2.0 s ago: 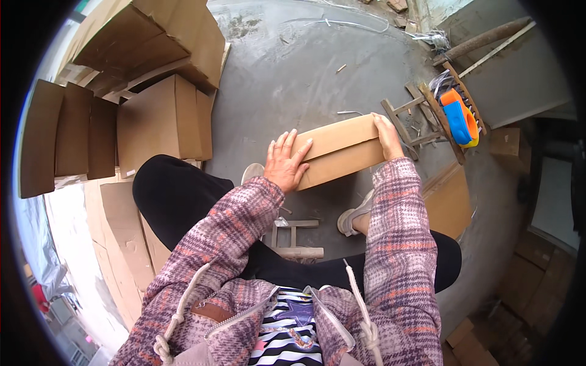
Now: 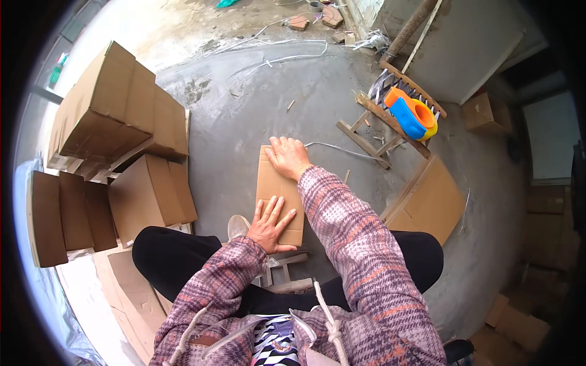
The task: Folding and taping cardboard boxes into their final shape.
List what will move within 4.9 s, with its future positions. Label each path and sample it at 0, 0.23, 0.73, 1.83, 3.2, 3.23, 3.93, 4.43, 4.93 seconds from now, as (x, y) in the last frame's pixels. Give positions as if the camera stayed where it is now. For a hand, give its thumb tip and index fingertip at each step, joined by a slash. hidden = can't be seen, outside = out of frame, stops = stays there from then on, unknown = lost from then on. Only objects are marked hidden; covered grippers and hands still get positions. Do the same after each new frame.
small brown cardboard box: (278, 194) (282, 192) hidden (275, 202) (292, 196) (292, 197) (286, 201) (287, 191) (288, 193)
blue and orange tape dispenser: (410, 115) (410, 115) (412, 107) (261, 161) (285, 167) stops
right hand: (267, 152)/(273, 143) (350, 79)/(363, 68) (412, 109)/(423, 111) (278, 160)/(290, 153) (299, 167)/(315, 163) (300, 167)/(315, 163) (297, 167)/(313, 164) (287, 165)/(307, 159) (280, 170)/(300, 162)

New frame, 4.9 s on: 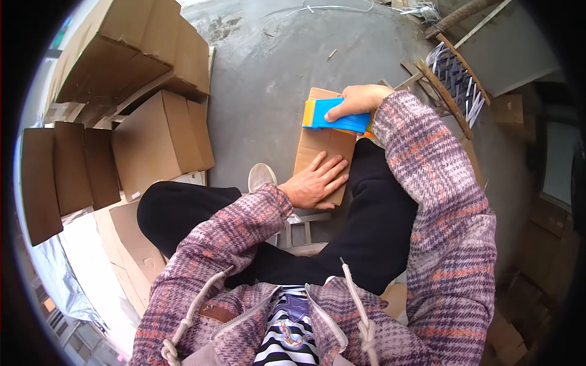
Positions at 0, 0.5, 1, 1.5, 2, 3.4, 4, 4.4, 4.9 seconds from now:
small brown cardboard box: (325, 146) (324, 146) (320, 147) (319, 143) (318, 145) (317, 146) (321, 150) (321, 150) (320, 135)
blue and orange tape dispenser: (337, 115) (342, 117) (338, 119) (386, 132) (379, 140) (376, 128) (370, 96) (368, 102) (384, 138)
left hand: (334, 207)/(345, 176) (337, 204)/(347, 181) (338, 189)/(342, 176) (337, 190)/(339, 178) (345, 173)/(341, 130) (345, 172)/(341, 129) (327, 128)/(290, 108) (304, 104)/(304, 114) (323, 115)/(326, 109)
right hand: (328, 120)/(346, 115) (327, 118)/(338, 123) (322, 117)/(335, 116) (382, 128)/(392, 134) (378, 136)/(384, 137) (369, 123)/(378, 124) (357, 96)/(368, 106) (354, 105)/(367, 115) (393, 143)/(392, 145)

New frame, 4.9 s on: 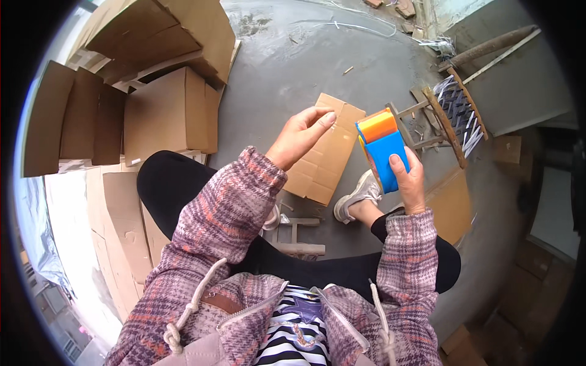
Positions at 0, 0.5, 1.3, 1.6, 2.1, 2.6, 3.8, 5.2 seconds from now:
blue and orange tape dispenser: (384, 149) (343, 179) (343, 185) (338, 183) (334, 184) (336, 185) (355, 188) (344, 197)
left hand: (333, 118)/(335, 115) (310, 155)/(316, 159) (308, 163)/(314, 164) (307, 162)/(314, 166) (308, 158)/(310, 168) (310, 158)/(315, 167) (308, 180)/(314, 165) (296, 173)/(306, 165)
right hand: (392, 154)/(389, 157) (349, 191)/(357, 183) (345, 196)/(356, 187) (341, 193)/(354, 187) (337, 195)/(350, 187) (338, 197)/(353, 189) (359, 196)/(363, 188) (350, 205)/(356, 196)

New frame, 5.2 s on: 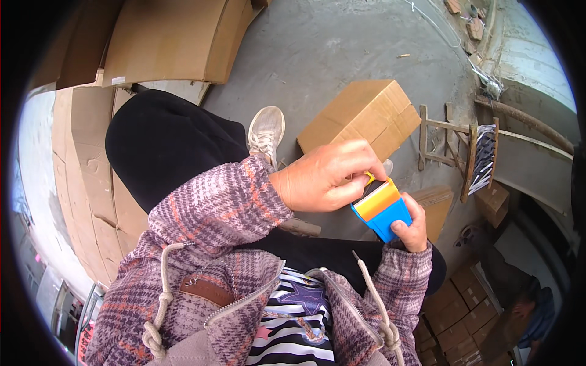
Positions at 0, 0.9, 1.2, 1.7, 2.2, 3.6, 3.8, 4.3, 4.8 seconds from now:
blue and orange tape dispenser: (382, 208) (375, 197) (374, 194) (374, 192) (380, 184) (382, 189) (380, 200) (395, 204) (373, 185)
left hand: (363, 179)/(380, 177) (360, 166)/(365, 162) (351, 157)/(359, 159) (351, 155)/(358, 156) (351, 166)/(368, 156) (346, 176)/(375, 169) (344, 170)/(375, 169) (368, 165)/(365, 163) (347, 147)/(342, 152)
right hand: (392, 224)/(388, 207) (381, 214)/(389, 203) (379, 210)/(389, 200) (379, 209)/(389, 198) (375, 210)/(397, 192) (374, 220)/(400, 199) (383, 226)/(397, 203) (402, 220)/(410, 209) (383, 197)/(388, 196)

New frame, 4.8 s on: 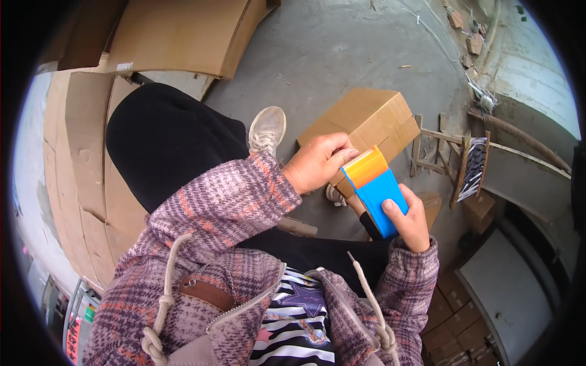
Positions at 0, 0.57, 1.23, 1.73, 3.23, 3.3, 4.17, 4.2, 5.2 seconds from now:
small brown cardboard box: (362, 129) (362, 129) (362, 129) (361, 130) (370, 137) (369, 136) (372, 144) (373, 144) (371, 151)
blue and orange tape dispenser: (375, 189) (378, 196) (365, 183) (363, 182) (360, 179) (358, 179) (385, 218) (385, 219) (378, 210)
left hand: (354, 153)/(347, 157) (331, 131)/(325, 136) (325, 135)/(323, 135) (330, 142)/(327, 139) (329, 200)/(346, 200) (328, 200)/(346, 200) (319, 198)/(332, 198) (318, 198)/(332, 198) (311, 194)/(315, 195)
right hand: (385, 201)/(388, 201) (386, 204)/(390, 205) (367, 183)/(378, 192) (368, 181)/(381, 192) (357, 171)/(364, 177) (355, 172)/(363, 177) (390, 218)/(389, 214) (390, 219)/(389, 215) (381, 212)/(379, 202)

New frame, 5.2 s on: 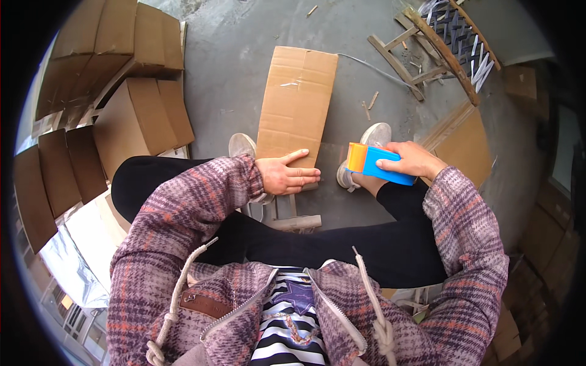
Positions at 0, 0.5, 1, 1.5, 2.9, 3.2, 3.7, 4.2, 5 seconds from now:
blue and orange tape dispenser: (382, 163) (343, 159) (353, 101) (348, 106) (371, 56) (375, 53) (352, 56) (291, 107) (275, 126)
left hand: (292, 187)/(299, 185) (290, 185)/(296, 184) (294, 146)/(283, 113) (267, 115)/(275, 117) (252, 109)/(228, 114) (254, 106)/(211, 96) (274, 113)/(222, 89) (209, 91)/(229, 71) (220, 106)/(227, 114)
right hand: (379, 163)/(383, 152) (331, 153)/(345, 151) (337, 106)/(358, 115) (330, 110)/(351, 115) (354, 65)/(381, 65) (351, 67)/(384, 65) (330, 75)/(360, 64) (301, 139)/(315, 98) (270, 133)/(298, 117)

